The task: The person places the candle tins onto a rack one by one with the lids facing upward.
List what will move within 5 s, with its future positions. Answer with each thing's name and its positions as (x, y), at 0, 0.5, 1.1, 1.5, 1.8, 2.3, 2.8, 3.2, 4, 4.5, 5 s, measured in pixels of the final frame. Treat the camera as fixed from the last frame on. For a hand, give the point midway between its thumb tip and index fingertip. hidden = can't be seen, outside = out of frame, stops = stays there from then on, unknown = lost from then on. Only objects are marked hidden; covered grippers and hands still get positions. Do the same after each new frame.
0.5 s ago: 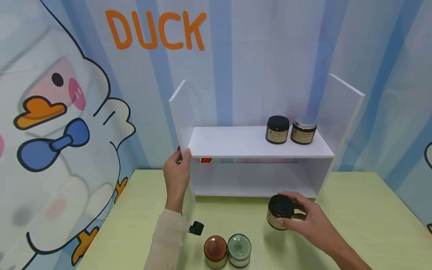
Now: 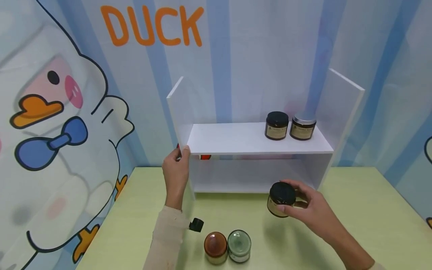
amber candle jar with black lid: (281, 199) (283, 187) (280, 177) (279, 169) (278, 165) (279, 160) (279, 155) (280, 154) (279, 148) (278, 146) (277, 144)
right hand: (274, 188) (276, 176) (274, 168) (273, 161) (272, 158) (273, 152) (274, 149) (274, 147) (273, 141) (271, 140) (272, 138)

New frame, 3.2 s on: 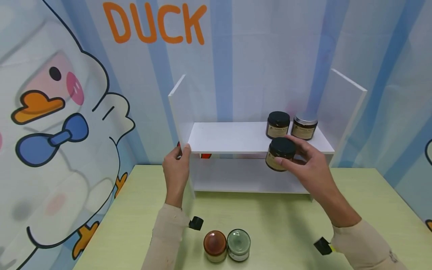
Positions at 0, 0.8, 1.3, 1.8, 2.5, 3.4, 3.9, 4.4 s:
amber candle jar with black lid: (281, 154) (280, 148) (279, 146) (278, 144) (276, 141) (268, 140) stops
right hand: (275, 147) (275, 141) (273, 140) (273, 138) (270, 138) (262, 137) (260, 134) (259, 135)

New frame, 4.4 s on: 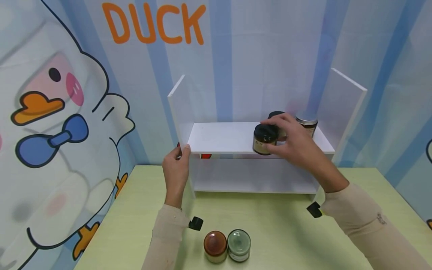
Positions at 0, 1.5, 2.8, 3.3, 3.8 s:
amber candle jar with black lid: (265, 140) (257, 137) (253, 134) (252, 132) (251, 130)
right hand: (259, 135) (251, 135) (247, 129) (245, 127) (244, 125)

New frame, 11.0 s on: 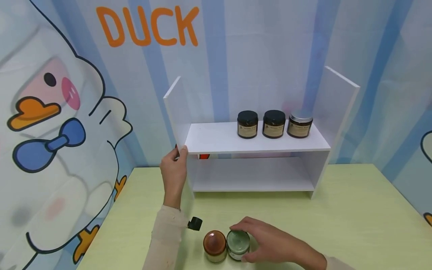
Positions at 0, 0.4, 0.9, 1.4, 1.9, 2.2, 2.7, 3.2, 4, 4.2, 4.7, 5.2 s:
green candle jar with white label: (238, 245) (238, 245) (238, 244) (237, 245) (238, 245) (237, 245) (238, 244) (238, 245) (242, 245) (245, 244) (251, 243) (256, 244)
right hand: (233, 235) (232, 234) (231, 234) (232, 234) (231, 234) (231, 234) (231, 234) (230, 235) (235, 236) (239, 236) (246, 236) (252, 234)

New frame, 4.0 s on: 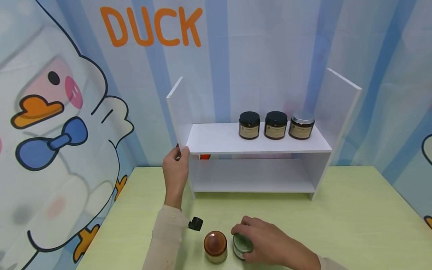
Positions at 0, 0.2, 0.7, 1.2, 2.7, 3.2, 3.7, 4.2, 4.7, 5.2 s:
green candle jar with white label: (243, 245) (246, 245) (252, 244) (257, 245) hidden hidden hidden (266, 245) (267, 241) (267, 240)
right hand: (235, 237) (239, 237) (246, 237) (253, 235) unknown

